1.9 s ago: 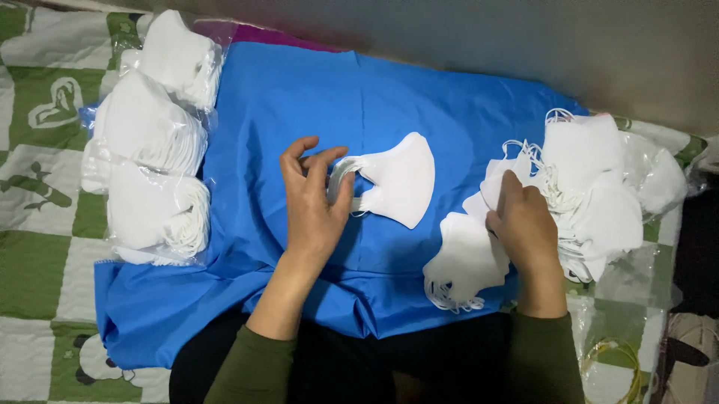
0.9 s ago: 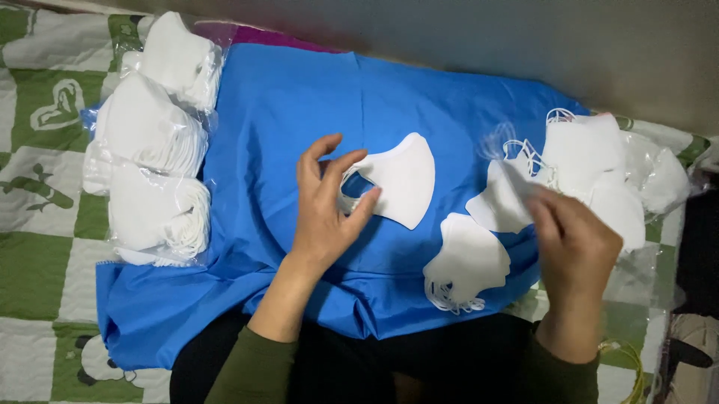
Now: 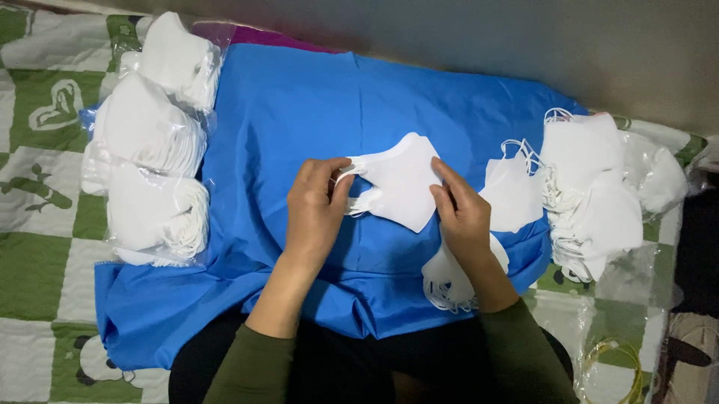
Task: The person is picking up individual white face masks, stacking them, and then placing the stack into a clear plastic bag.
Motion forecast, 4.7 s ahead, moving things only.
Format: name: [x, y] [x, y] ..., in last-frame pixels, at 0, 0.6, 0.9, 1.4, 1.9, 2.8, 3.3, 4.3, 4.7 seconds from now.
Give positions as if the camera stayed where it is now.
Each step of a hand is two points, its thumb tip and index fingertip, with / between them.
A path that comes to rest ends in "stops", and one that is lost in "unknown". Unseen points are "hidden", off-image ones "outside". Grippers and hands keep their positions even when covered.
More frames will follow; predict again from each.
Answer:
white face mask: [511, 195] [511, 195] [511, 195] [496, 193] [494, 193] [448, 232] [430, 196] [396, 181] hidden
left hand: [349, 177]/[347, 161] [349, 181]/[352, 184] [349, 185]/[351, 181] [358, 178]/[354, 176] [357, 179]/[355, 177] [404, 239]/[385, 153] [359, 195]/[368, 163] [344, 182]/[343, 159] [380, 199]/[363, 154]
right hand: [436, 187]/[437, 160] [428, 187]/[418, 169] [429, 186]/[422, 165] [489, 220]/[512, 187] [503, 220]/[508, 188] [482, 236]/[483, 209] [469, 194]/[478, 161] [430, 184]/[425, 163] [408, 196]/[448, 155]

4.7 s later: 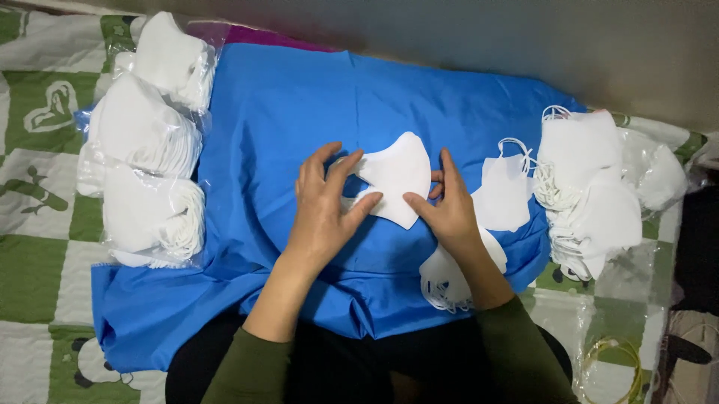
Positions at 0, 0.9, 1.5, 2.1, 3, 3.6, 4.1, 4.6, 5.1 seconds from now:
stack of white face masks: [393, 180] [390, 207] stops
left hand: [379, 198]/[361, 154] [376, 194]/[387, 176] [376, 195]/[387, 185] [377, 192]/[388, 182] [372, 228]/[373, 182] [354, 226]/[345, 176] [368, 217]/[375, 164] [364, 212]/[372, 171] [363, 209]/[370, 176]
right hand: [407, 195]/[447, 153] [404, 227]/[435, 163] [397, 227]/[427, 166] [391, 230]/[398, 184] [410, 222]/[408, 200] [406, 214]/[406, 199] [403, 215]/[409, 199] [401, 216]/[408, 199] [401, 214]/[417, 185]

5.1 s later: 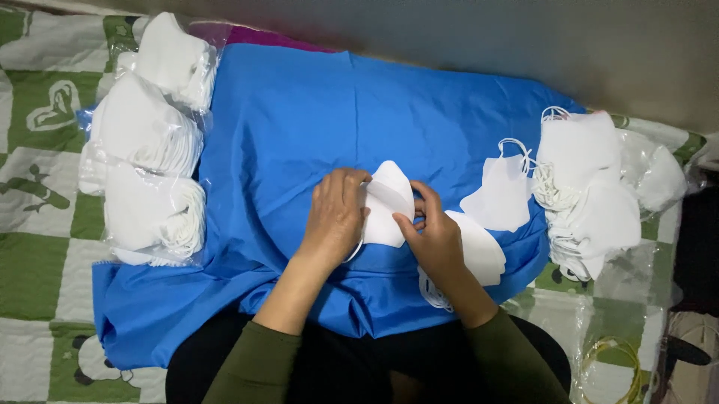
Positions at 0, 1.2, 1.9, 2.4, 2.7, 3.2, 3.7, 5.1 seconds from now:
clear plastic bag: hidden hidden hidden [559, 319] [589, 327] [526, 184] [434, 134] [410, 157]
left hand: [362, 209]/[369, 176] [362, 210]/[371, 180] [366, 211]/[371, 170] [374, 202]/[367, 159] [379, 200]/[371, 158] [397, 230]/[396, 162] [362, 191]/[345, 140] [317, 162]/[314, 146]
right hand: [399, 214]/[415, 185] [396, 215]/[409, 203] [534, 252]/[562, 227] [548, 337]/[567, 316] [621, 357]/[660, 328] [536, 208]/[578, 161] [458, 164]/[493, 118] [514, 175]/[518, 173]

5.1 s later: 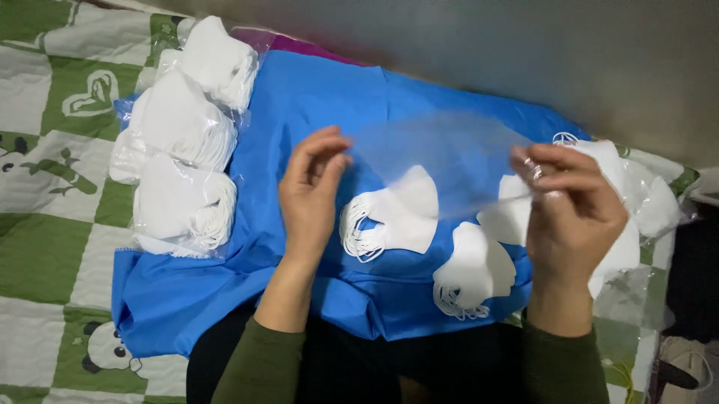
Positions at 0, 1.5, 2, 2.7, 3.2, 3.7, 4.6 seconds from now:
stack of white face masks: [399, 213] [392, 222] [389, 219] [397, 204] [401, 202] [404, 193] [400, 186]
clear plastic bag: [438, 163] [355, 133] [381, 136] [391, 132] [384, 128] [394, 127] [389, 131]
left hand: [345, 161]/[344, 146] [337, 160]/[342, 160] [366, 177]/[373, 174] [381, 184]/[383, 184] [375, 187]/[373, 187] [378, 184]/[377, 180] [382, 181]/[354, 165]
right hand: [538, 187]/[545, 184] [406, 230]/[425, 205] [410, 219]/[411, 192] [408, 198]/[427, 169] [412, 197]/[438, 184] [425, 184]/[446, 187] [416, 205]/[408, 176]

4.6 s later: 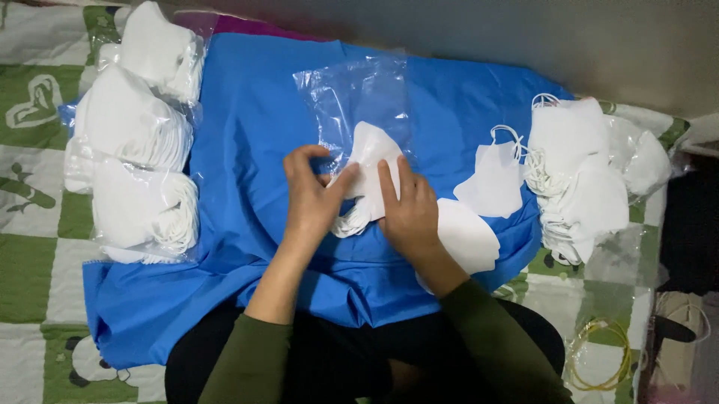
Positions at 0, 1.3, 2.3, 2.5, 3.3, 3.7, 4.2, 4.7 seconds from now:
stack of white face masks: [371, 172] [371, 163] [379, 156] [379, 158] [373, 155] [370, 160] [372, 148] [369, 148]
clear plastic bag: [355, 117] [344, 120] [344, 129] [350, 124] [348, 128] [353, 130] [356, 130] [364, 149]
left hand: [353, 168]/[324, 154] [334, 178]/[338, 174] [366, 198]/[365, 204] [370, 198]/[360, 192] [350, 184]/[350, 183] [338, 180]/[343, 169] [357, 193]/[362, 180] [384, 215]/[387, 199]
right hand: [390, 189]/[378, 160] [398, 161]/[370, 145] [386, 180]/[385, 162] [385, 175]/[371, 143] [377, 169]/[385, 157] [388, 183]/[394, 189] [385, 163]/[390, 175] [363, 155]/[363, 119]

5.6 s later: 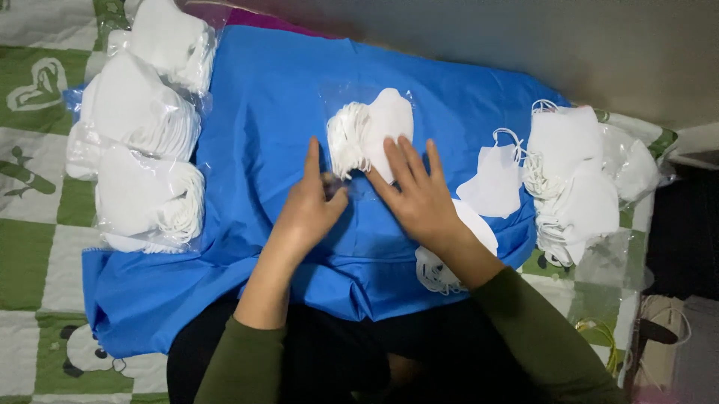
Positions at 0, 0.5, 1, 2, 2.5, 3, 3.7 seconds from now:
stack of white face masks: [376, 135] [381, 137] [381, 137] [388, 142] [383, 142] [383, 149] [391, 159]
clear plastic bag: [366, 140] [372, 133] [379, 136] [383, 143] [376, 141] [377, 148] [386, 157]
left hand: [343, 196]/[311, 141] [330, 173]/[311, 136] [311, 176]/[323, 129] [355, 197]/[355, 195] [357, 174]/[346, 171] [353, 175]/[324, 142] [360, 190]/[363, 163]
right hand: [382, 181]/[365, 162] [394, 201]/[382, 182] [382, 203]/[398, 183] [415, 206]/[414, 210] [420, 178]/[418, 178] [414, 175]/[416, 178] [433, 183]/[435, 176]

